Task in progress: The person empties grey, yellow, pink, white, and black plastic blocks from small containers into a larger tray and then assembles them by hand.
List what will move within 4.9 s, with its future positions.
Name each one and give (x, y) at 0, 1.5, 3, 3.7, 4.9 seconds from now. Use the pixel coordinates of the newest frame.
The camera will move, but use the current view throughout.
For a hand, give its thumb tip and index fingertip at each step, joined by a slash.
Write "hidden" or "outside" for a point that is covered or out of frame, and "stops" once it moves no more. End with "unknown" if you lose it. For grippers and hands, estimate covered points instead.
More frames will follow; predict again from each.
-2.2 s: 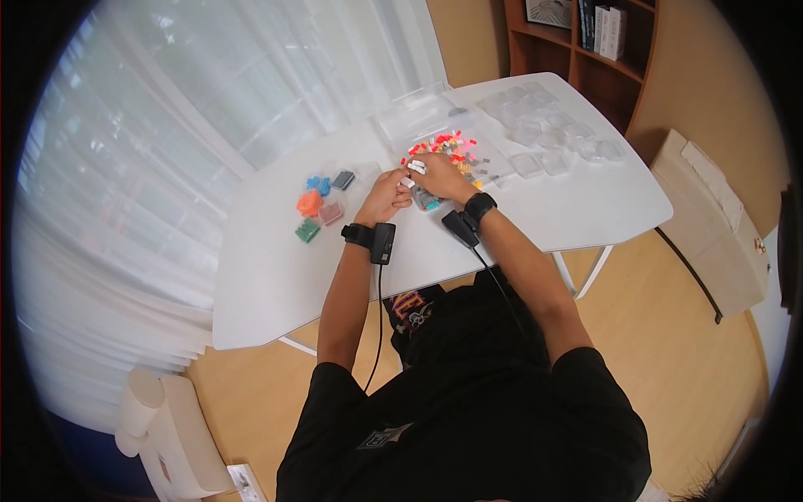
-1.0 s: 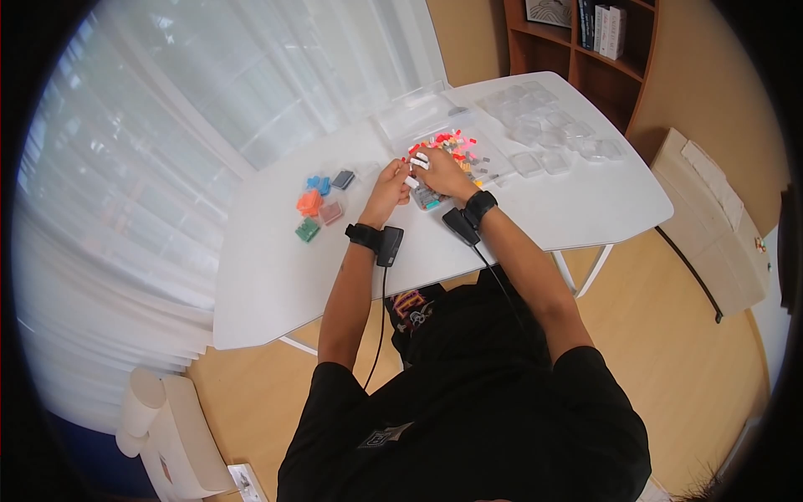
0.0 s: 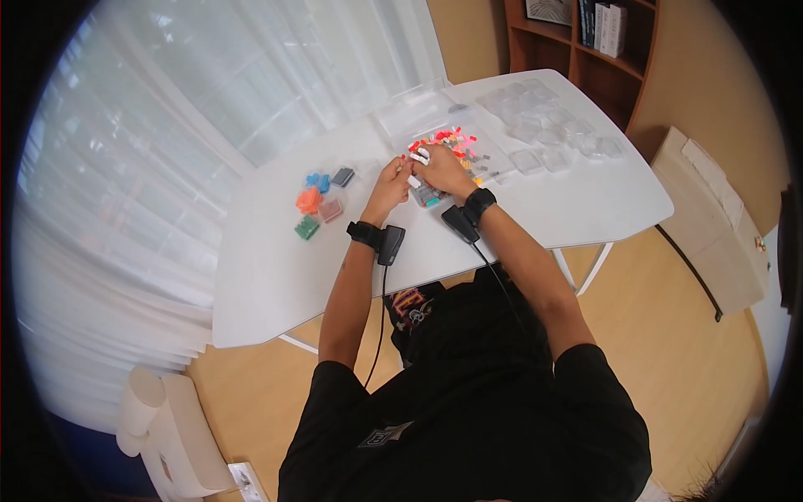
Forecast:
bunch of white plastic blocks: (420, 156) (430, 148) (423, 155) (420, 155) (435, 143)
white plastic block assembly: (413, 181) (411, 180) (411, 170) (408, 167) (403, 166)
right hand: (412, 165)/(416, 161) (421, 154)/(422, 145) (412, 156)/(417, 161) (409, 162)/(414, 166) (422, 143)/(425, 147)

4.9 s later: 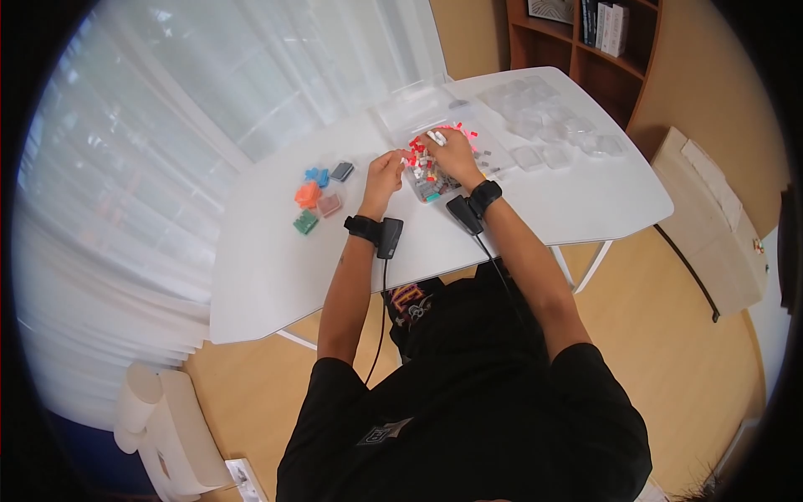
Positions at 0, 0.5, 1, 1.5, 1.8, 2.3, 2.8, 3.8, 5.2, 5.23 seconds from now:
bunch of white plastic blocks: (437, 138) (426, 146) (427, 145) (419, 147) (435, 138) (419, 154) (426, 145) (425, 147) stops
right hand: (423, 138)/(425, 142) (411, 149)/(416, 154) (414, 147)/(417, 156) (408, 151)/(412, 162) (419, 139)/(419, 144) (404, 158)/(407, 157) (412, 151)/(413, 158) (411, 146)/(418, 151) (407, 153)/(410, 159) (406, 154)/(409, 161)

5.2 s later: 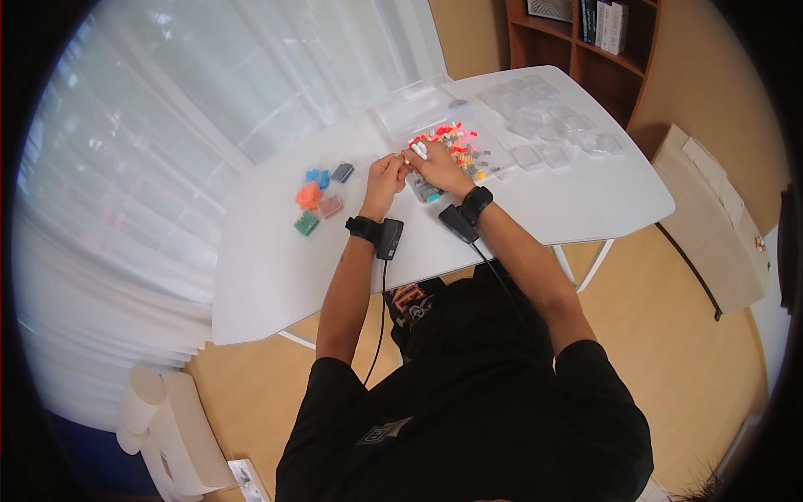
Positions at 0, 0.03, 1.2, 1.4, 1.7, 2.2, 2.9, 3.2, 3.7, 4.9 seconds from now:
bunch of white plastic blocks: (419, 149) (419, 149) (426, 146) (424, 146) (437, 138) (414, 162) (424, 149) (423, 148) (427, 144) (423, 150)
left hand: (401, 155)/(407, 168) (400, 155)/(406, 167) (408, 152)/(413, 171) (406, 153)/(410, 172) (400, 149)/(412, 168) (385, 145)/(408, 150) (407, 155)/(413, 166) (408, 157)/(414, 165) stops
right hand: (406, 154)/(410, 160) (405, 155)/(408, 161) (410, 150)/(410, 156) (410, 151)/(409, 156) (421, 139)/(416, 142) (401, 168)/(406, 165) (409, 151)/(415, 153) (411, 152)/(412, 156) stops

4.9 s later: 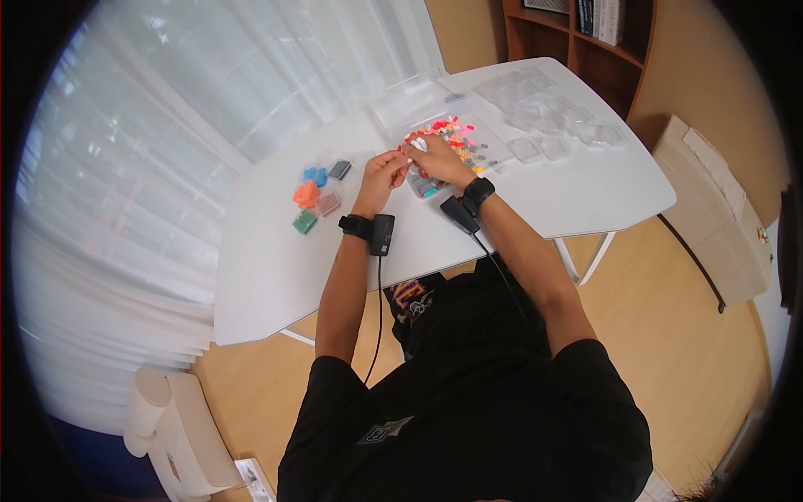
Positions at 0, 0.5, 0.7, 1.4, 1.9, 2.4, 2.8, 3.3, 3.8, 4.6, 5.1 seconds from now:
white plastic block assembly: (405, 156) (400, 149) (401, 152) (402, 152) (401, 151) (405, 150) (404, 155) (389, 159) (388, 153) (401, 162) (388, 157)
left hand: (405, 157)/(408, 164) (395, 151)/(401, 152) (403, 155)/(410, 157) (399, 152)/(405, 159) (402, 153)/(408, 166) (402, 150)/(407, 162) (410, 160)/(411, 159) (406, 155)/(407, 146) (391, 147)/(398, 149) (402, 152)/(408, 158) (400, 150)/(406, 154)
right hand: (404, 148)/(408, 156) (410, 140)/(414, 144) (406, 146)/(410, 148) (405, 145)/(409, 152) (404, 148)/(410, 146) (410, 143)/(413, 144) (411, 137)/(418, 140) (399, 143)/(403, 157) stops

